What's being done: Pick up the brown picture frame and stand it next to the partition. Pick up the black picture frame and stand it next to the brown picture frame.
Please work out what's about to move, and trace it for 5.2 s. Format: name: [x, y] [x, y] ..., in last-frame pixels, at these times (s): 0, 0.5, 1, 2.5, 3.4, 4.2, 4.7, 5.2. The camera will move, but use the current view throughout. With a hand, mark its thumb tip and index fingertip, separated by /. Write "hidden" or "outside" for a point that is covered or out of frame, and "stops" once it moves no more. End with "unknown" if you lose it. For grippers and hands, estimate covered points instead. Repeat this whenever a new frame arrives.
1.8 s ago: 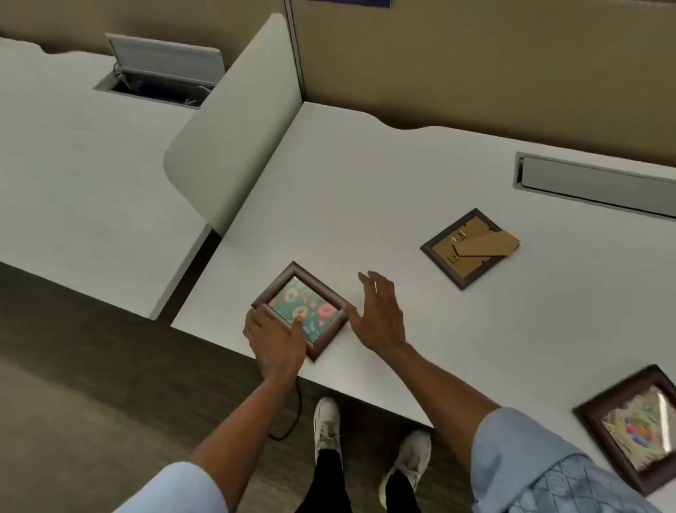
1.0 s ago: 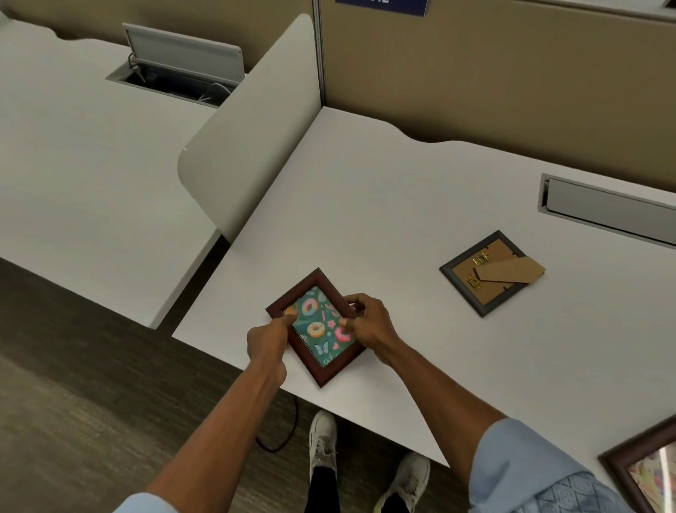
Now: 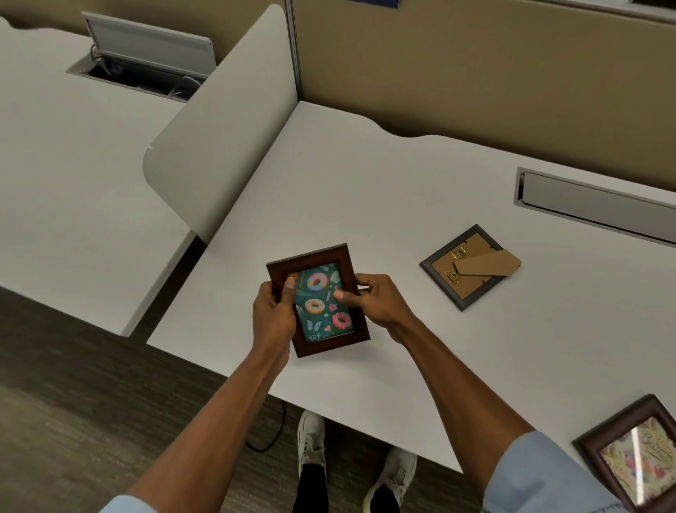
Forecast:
brown picture frame with donut print: [319, 300] [330, 294] [326, 281] [258, 192] stops
black picture frame with flower print: [469, 267] [469, 267] [469, 267] [469, 267] [469, 267] [472, 277] [482, 283] [481, 287]
left hand: [287, 279]/[291, 283] [299, 273]/[302, 275] [304, 278]/[299, 268] [270, 284]/[232, 254] [401, 288]/[398, 276] [458, 276]/[445, 266] [472, 286]/[475, 268] [457, 282]/[471, 271]
right hand: [335, 291]/[337, 282] [342, 292]/[338, 284] [342, 267]/[335, 267] [269, 182]/[264, 183] [457, 285]/[473, 271] [480, 297]/[505, 290] [525, 293]/[529, 289] [526, 254]/[513, 287]

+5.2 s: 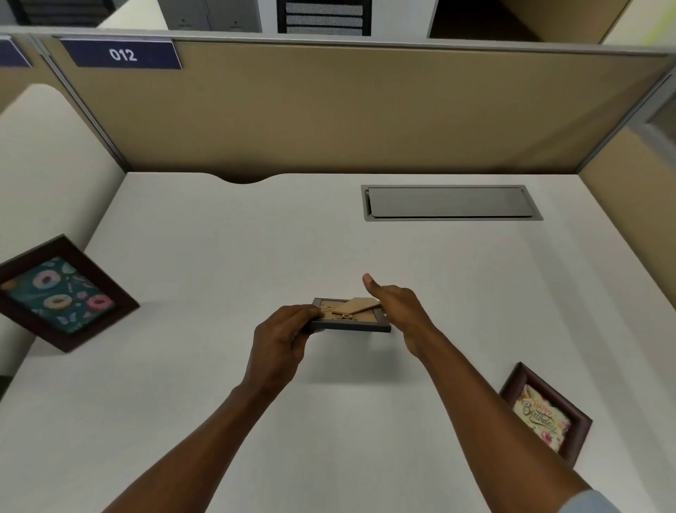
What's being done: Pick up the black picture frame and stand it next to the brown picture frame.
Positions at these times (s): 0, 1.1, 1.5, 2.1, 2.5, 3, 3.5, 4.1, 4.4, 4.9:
black picture frame with flower print: [350, 314] [337, 303] [301, 291] [211, 269] [172, 255] [163, 250] [161, 252] [157, 252] [151, 255] [151, 255]
left hand: [309, 325]/[316, 310] [294, 316]/[283, 315] [188, 361]/[160, 348] [147, 358]/[97, 364] [148, 357]/[98, 365] [148, 356]/[100, 364] [148, 357]/[101, 365] [150, 357]/[100, 364] [149, 358]/[100, 365] [237, 352]/[216, 340]
right hand: [362, 275]/[372, 306] [343, 271]/[333, 284] [303, 252]/[292, 268] [192, 226]/[191, 244] [148, 211]/[150, 232] [150, 207]/[140, 225] [150, 208]/[140, 225] [145, 211]/[137, 226] [168, 231]/[187, 225] [284, 326]/[298, 302]

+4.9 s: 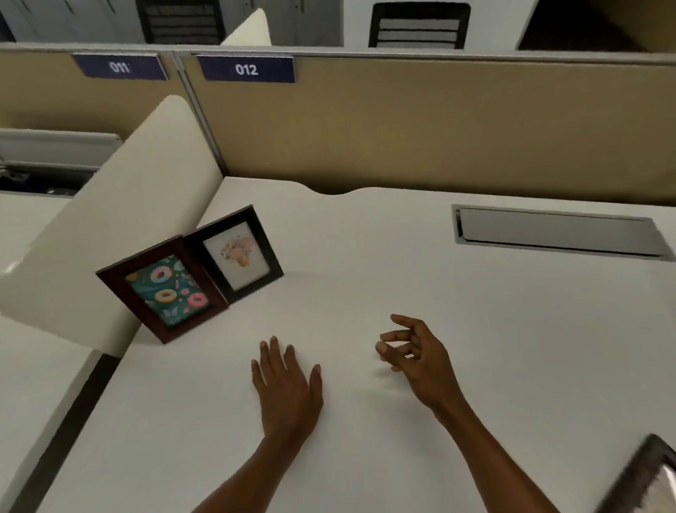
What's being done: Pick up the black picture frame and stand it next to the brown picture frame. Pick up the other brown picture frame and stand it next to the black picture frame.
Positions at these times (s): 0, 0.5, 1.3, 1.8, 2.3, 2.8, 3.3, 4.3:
brown picture frame with birthday print: [650, 484] [650, 484] outside [588, 469] [470, 395] [420, 380] [372, 314] [303, 226]
left hand: [321, 367]/[298, 351] [563, 460]/[553, 457] [661, 503]/[624, 502] [573, 437]/[555, 428] [449, 388]/[439, 374] [363, 385]/[345, 378] [250, 371]/[212, 362] [235, 363]/[181, 366]
right hand: [379, 350]/[392, 325] [608, 486]/[623, 477] outside [618, 475]/[628, 461] [499, 401]/[491, 373] [447, 365]/[431, 356] [390, 297]/[377, 293] [308, 204]/[303, 205]

